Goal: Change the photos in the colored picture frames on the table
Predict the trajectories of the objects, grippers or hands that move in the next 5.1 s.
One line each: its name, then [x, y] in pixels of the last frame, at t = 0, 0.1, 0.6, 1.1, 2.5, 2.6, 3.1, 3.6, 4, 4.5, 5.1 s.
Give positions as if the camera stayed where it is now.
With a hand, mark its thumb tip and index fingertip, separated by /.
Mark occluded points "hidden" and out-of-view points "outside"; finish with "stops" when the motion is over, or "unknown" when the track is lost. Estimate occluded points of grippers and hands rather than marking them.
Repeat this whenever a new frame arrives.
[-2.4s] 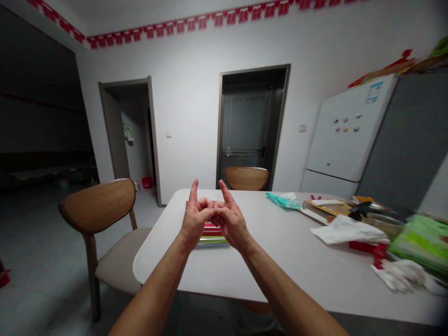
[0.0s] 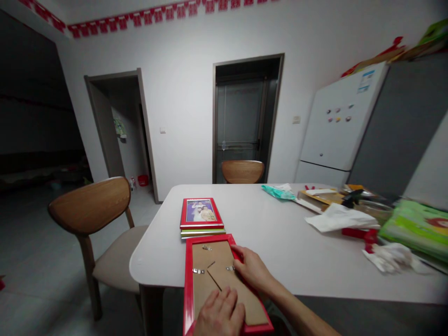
brown backing board with stand: [219, 278] [218, 277] [213, 279] [211, 281] [210, 281] [209, 282] [212, 280] [210, 276] [179, 270] [187, 273] [157, 272]
white paper sheet: hidden hidden hidden hidden hidden hidden hidden hidden [218, 251] [218, 251] [212, 275]
left hand: [241, 315]/[243, 305] [241, 314]/[243, 301] [192, 281]/[187, 258] [191, 275]/[190, 256] [191, 272]/[191, 254] [191, 273]/[191, 255] [192, 272]/[192, 255] [194, 266]/[193, 255] [169, 253]/[169, 250] [181, 256]/[182, 257] [147, 255]/[144, 250]
right hand: [237, 260]/[226, 246] [235, 259]/[225, 247] [234, 265]/[225, 255] [222, 253]/[216, 247] [205, 270]/[200, 261] [215, 290]/[206, 276] [217, 288]/[214, 271] [220, 275]/[212, 259] [199, 264]/[196, 249] [215, 265]/[211, 267] [231, 268]/[232, 257]

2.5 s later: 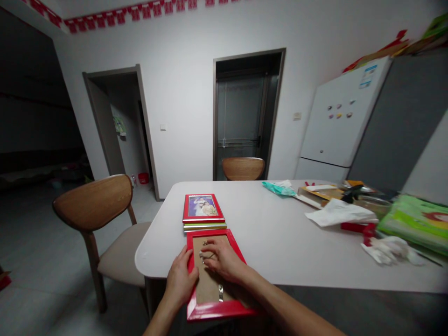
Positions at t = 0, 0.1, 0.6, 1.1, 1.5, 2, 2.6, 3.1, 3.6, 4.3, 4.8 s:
red picture frame: [217, 273] [218, 273] [218, 272] [219, 274] [223, 272] [223, 272] [219, 271] [226, 270] [239, 265] [258, 267] [253, 269]
brown backing board with stand: [216, 272] [215, 272] [218, 270] [216, 267] [187, 260] [194, 264] [163, 264] stops
white paper sheet: hidden hidden hidden hidden [222, 244] [222, 244] [216, 267] [225, 267] [229, 248] hidden hidden
left hand: [195, 265]/[195, 248] [195, 265]/[195, 248] [196, 264]/[195, 248] [198, 259]/[197, 249] [174, 247]/[174, 244] [185, 249]/[186, 250] [153, 249]/[149, 244] [224, 294]/[220, 268] [241, 259]/[223, 225] [189, 262]/[178, 245] [201, 293]/[200, 258]
right hand: [209, 263]/[203, 254] [219, 281]/[210, 269] [221, 279]/[217, 264] [224, 267]/[216, 252] [203, 256]/[201, 243] [219, 258]/[215, 260] [234, 261]/[234, 250] [245, 255]/[240, 240] [241, 236]/[236, 230] [269, 247]/[265, 238] [263, 247]/[259, 243]

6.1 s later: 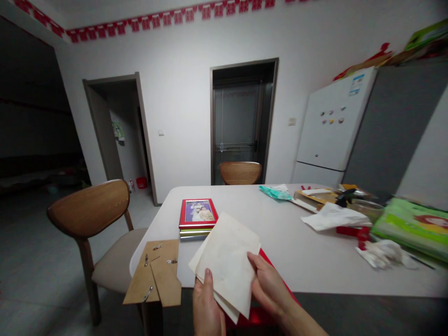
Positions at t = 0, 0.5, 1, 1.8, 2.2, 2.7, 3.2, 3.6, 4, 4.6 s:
red picture frame: [258, 299] [243, 282] [242, 281] [231, 277] [230, 276] [230, 276] [230, 276] [226, 276] stops
brown backing board with stand: [155, 273] [155, 273] [155, 273] [155, 273] [153, 271] [159, 270] [225, 274] [224, 274] [220, 270] [224, 272]
photo of couple in red dress and dark suit: [218, 271] [271, 301] [246, 304] hidden hidden hidden hidden hidden hidden hidden
white paper sheet: [229, 261] [262, 265] [239, 270] [229, 273] [228, 272] [228, 272] hidden hidden hidden hidden
left hand: [210, 267]/[206, 256] [244, 334]/[232, 282] outside/[224, 286] outside/[230, 291] [172, 308]/[175, 272] [152, 296]/[151, 277] [225, 316]/[219, 282] outside/[223, 292] [224, 329]/[219, 306] [218, 330]/[217, 310]
right hand: [246, 252]/[235, 245] [272, 252]/[256, 240] [249, 254]/[238, 249] [238, 258]/[242, 254] [217, 259]/[215, 251] [173, 285]/[172, 263] [248, 284]/[239, 270] [235, 284]/[229, 274] [230, 315]/[223, 306] [241, 267]/[236, 261]

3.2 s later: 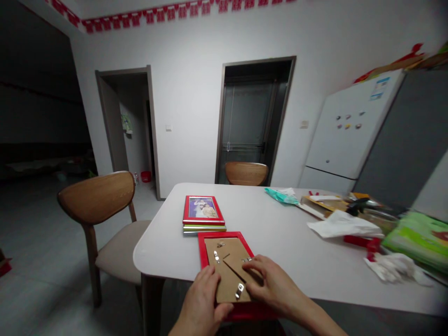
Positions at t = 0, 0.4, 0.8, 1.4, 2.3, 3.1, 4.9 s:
red picture frame: [232, 273] [227, 271] [225, 270] [226, 270] [226, 268] [223, 271] [233, 254]
left hand: [224, 309]/[220, 277] [230, 330]/[224, 286] [223, 321]/[218, 300] [217, 322]/[216, 303] [220, 317]/[215, 280] [217, 321]/[213, 278] unknown
right hand: [249, 281]/[240, 267] [236, 280]/[230, 270] [230, 309]/[223, 299] [242, 265]/[238, 258] [242, 257]/[241, 260] [210, 255]/[207, 261] [243, 255]/[230, 262]

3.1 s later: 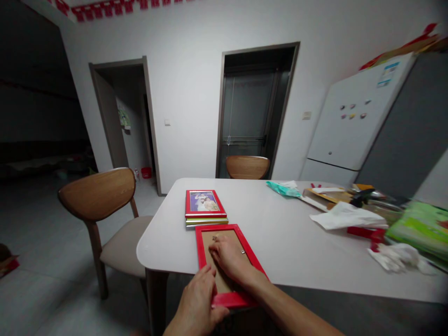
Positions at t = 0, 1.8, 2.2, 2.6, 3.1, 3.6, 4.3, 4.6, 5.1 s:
red picture frame: [226, 263] [235, 247] [256, 224] [288, 234] [298, 242] stops
red picture frame: [204, 203] [204, 203] [204, 203] [204, 203] [204, 203] [206, 200] [228, 225] [231, 259] [223, 263]
brown backing board with stand: [224, 260] hidden hidden hidden hidden hidden [228, 220] [232, 255] [222, 257]
brown backing board with stand: hidden hidden hidden hidden hidden hidden [228, 220] [232, 255] [222, 257]
photo of couple in red dress and dark suit: hidden hidden [256, 221] [287, 232] [298, 240] stops
right hand: [213, 249]/[210, 254] [246, 248]/[233, 255] [289, 233]/[286, 221] [316, 226]/[317, 223] [262, 213]/[260, 208] [220, 205]/[221, 211] [244, 255]/[236, 229] [217, 286]/[208, 269] [204, 303]/[196, 282]

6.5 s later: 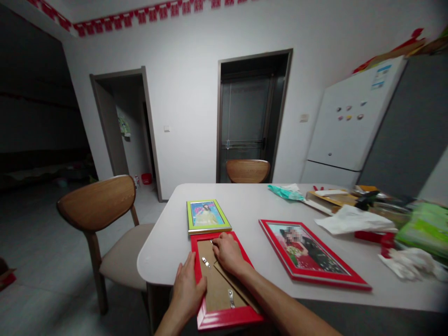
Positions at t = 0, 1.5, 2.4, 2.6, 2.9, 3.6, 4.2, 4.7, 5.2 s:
red picture frame: [223, 278] [232, 285] [235, 278] [240, 275] [240, 272] [246, 278] [250, 282] stops
brown backing board with stand: [222, 276] [229, 271] [177, 273] [180, 273] [172, 277] stops
brown backing board with stand: [222, 276] [229, 271] [177, 273] [180, 273] [172, 277] stops
purple wedding photo: hidden hidden hidden hidden hidden [205, 270] [210, 270] [241, 272] [272, 274]
beige printed insert sheet: hidden hidden [231, 272] [236, 270] [232, 260] hidden hidden hidden [242, 274]
left hand: [202, 275]/[196, 252] [209, 265]/[204, 255] [158, 262]/[155, 252] [178, 262]/[176, 248] [266, 298]/[247, 252] [182, 284]/[180, 267] [205, 305]/[207, 272] unknown
right hand: [215, 244]/[214, 245] [232, 269]/[224, 255] [252, 261]/[248, 247] [254, 255]/[252, 237] [251, 241]/[251, 227] [260, 253]/[256, 245] [231, 264]/[228, 245] [223, 245]/[222, 235] [262, 251]/[255, 234]

